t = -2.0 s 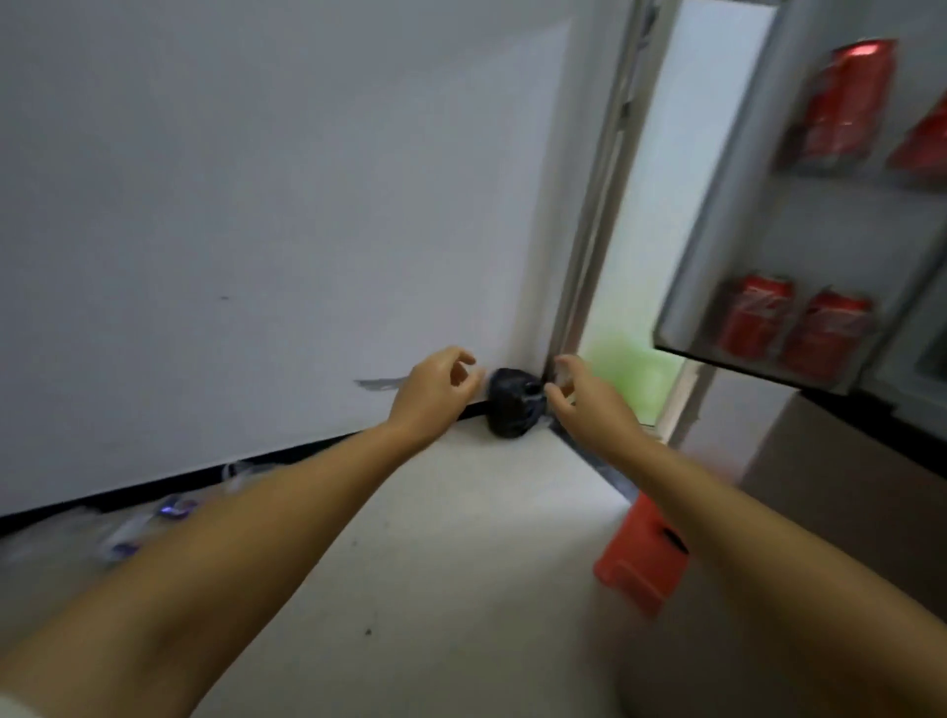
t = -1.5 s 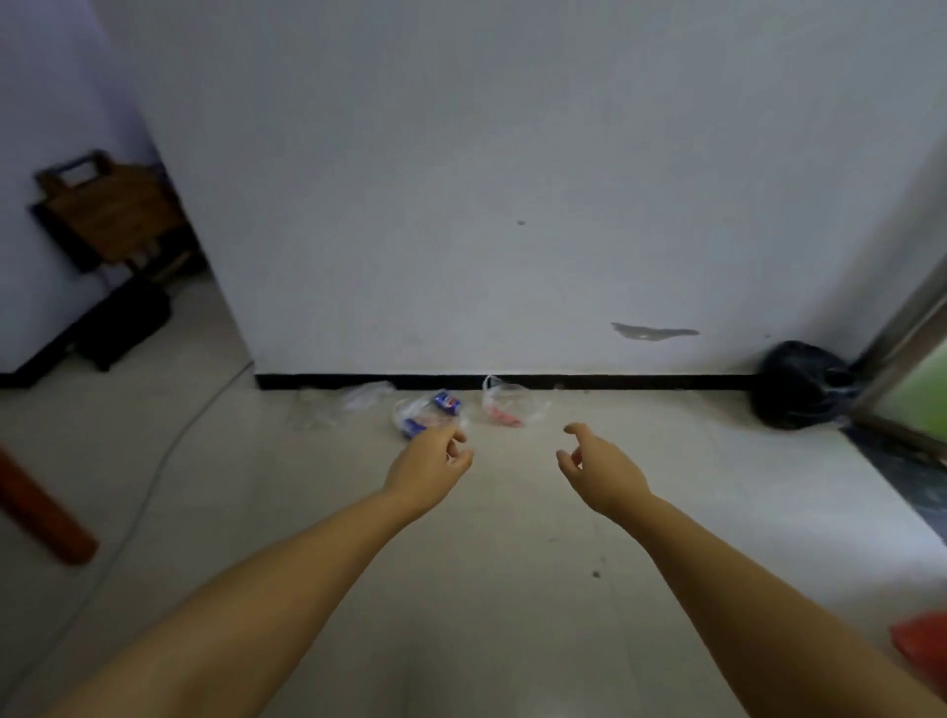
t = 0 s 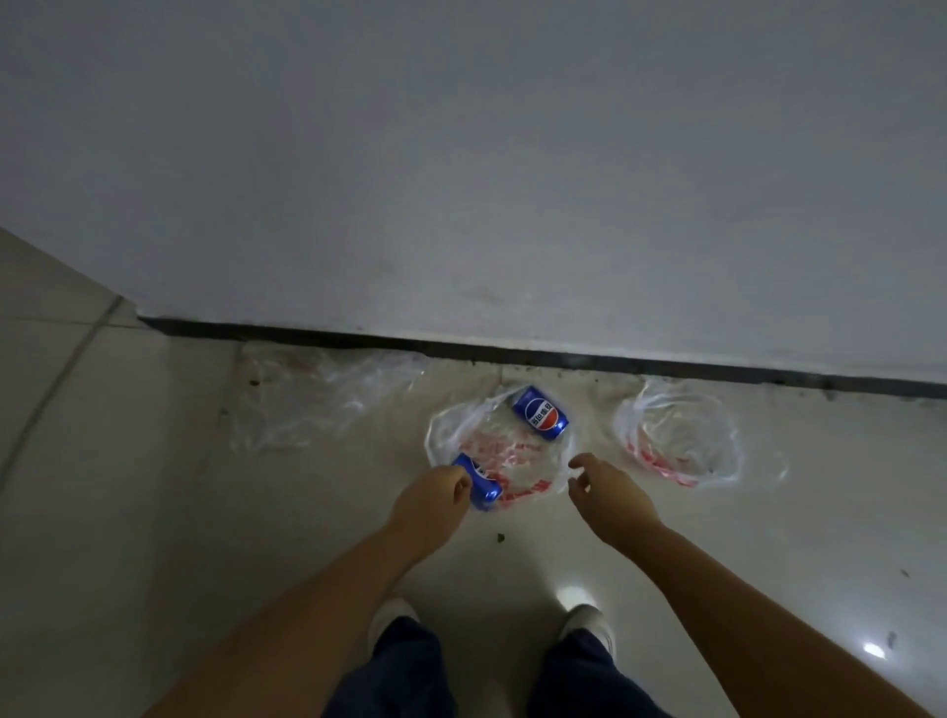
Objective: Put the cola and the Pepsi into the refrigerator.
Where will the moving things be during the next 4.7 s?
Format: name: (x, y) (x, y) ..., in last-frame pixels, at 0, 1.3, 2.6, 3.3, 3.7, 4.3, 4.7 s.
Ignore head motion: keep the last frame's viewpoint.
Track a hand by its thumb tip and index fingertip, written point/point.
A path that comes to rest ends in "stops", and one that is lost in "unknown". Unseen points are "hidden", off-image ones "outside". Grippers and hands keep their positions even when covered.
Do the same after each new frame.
blue Pepsi can: (479, 483) (489, 434) hidden hidden hidden hidden hidden
left hand: (462, 482)/(461, 496) (505, 449)/(489, 424) unknown
right hand: (569, 477)/(569, 462) (542, 424)/(565, 400) unknown

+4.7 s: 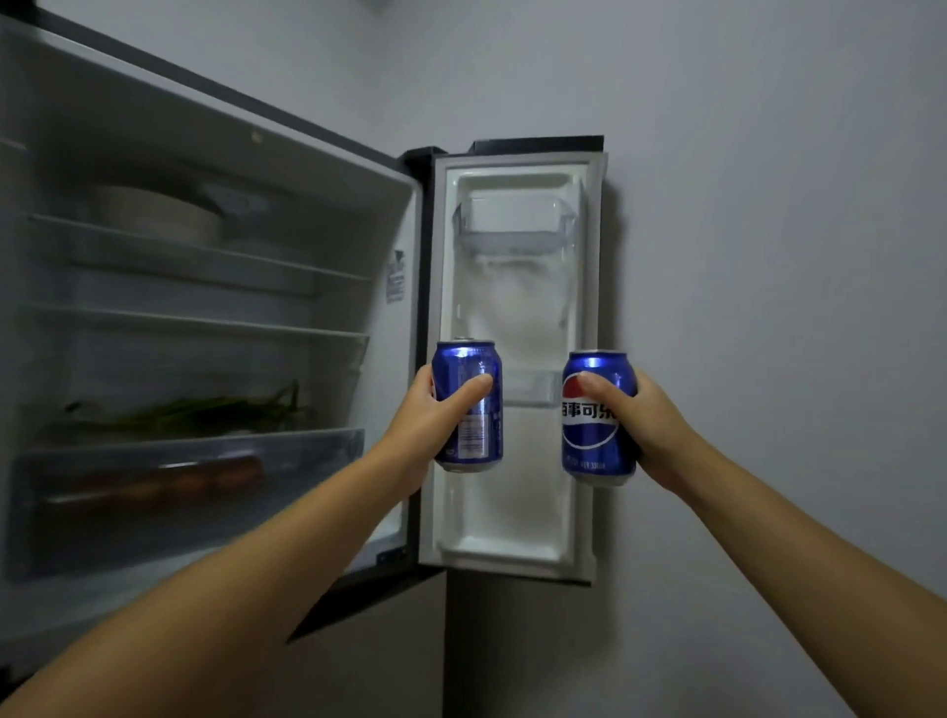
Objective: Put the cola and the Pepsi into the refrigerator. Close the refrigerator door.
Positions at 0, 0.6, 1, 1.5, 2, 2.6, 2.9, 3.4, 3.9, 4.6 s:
blue Pepsi can: (468, 404) (491, 334) (487, 361) stops
blue Pepsi can: (599, 416) (538, 340) (537, 358) (527, 354) stops
left refrigerator door: outside outside outside outside outside outside outside outside (75, 361) (84, 368)
left hand: (488, 380)/(467, 364) (507, 320)/(488, 309) (504, 346)/(484, 325) (496, 361)/(472, 335) (375, 541)/(372, 515) outside outside outside (186, 584)/(236, 510) (256, 507)/(258, 444)
right hand: (574, 381)/(580, 370) (512, 318)/(541, 301) (510, 331)/(540, 312) (523, 372)/(554, 327) (426, 558)/(424, 519) outside outside (56, 700)/(53, 682) (189, 664)/(209, 583) (230, 608)/(241, 553)

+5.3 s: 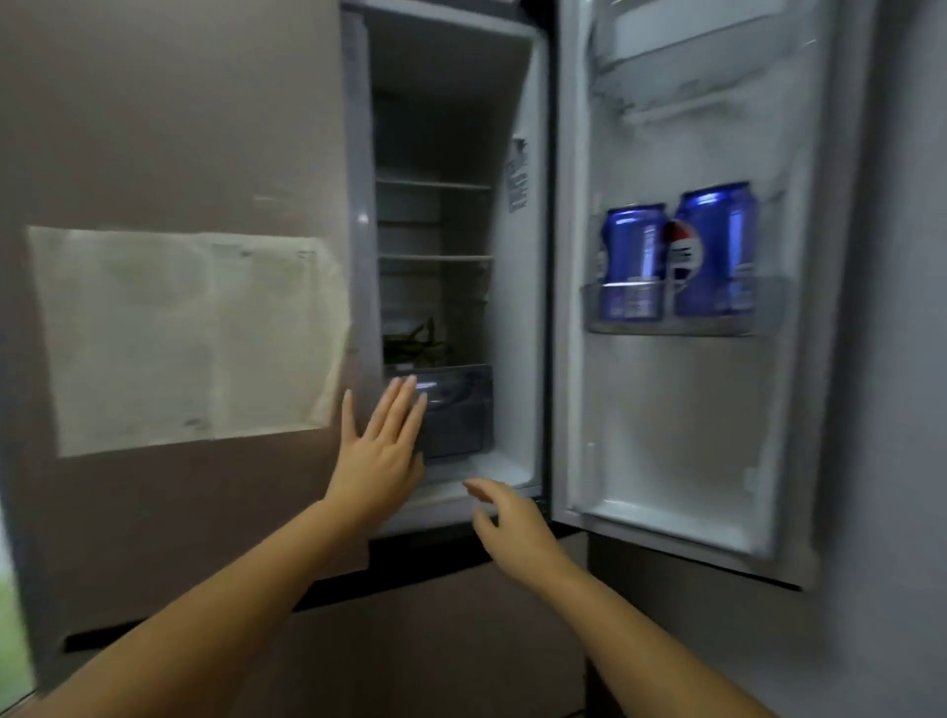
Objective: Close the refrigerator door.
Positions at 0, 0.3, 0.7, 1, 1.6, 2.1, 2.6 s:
right refrigerator door: (695, 274) (695, 274) (674, 255) (670, 267) (469, 278) (475, 278) (479, 267)
left hand: (418, 451)/(419, 393) (689, 421)/(724, 362) (730, 312)/(727, 287) (686, 305)/(688, 281) (427, 332)/(413, 258) (380, 360)/(393, 313) (371, 353)/(381, 307)
right hand: (473, 502)/(465, 472) (775, 425)/(749, 397) (804, 399)/(816, 387) (821, 435)/(834, 402) (463, 457)/(521, 379) (377, 423)/(408, 382) (391, 434)/(405, 395)

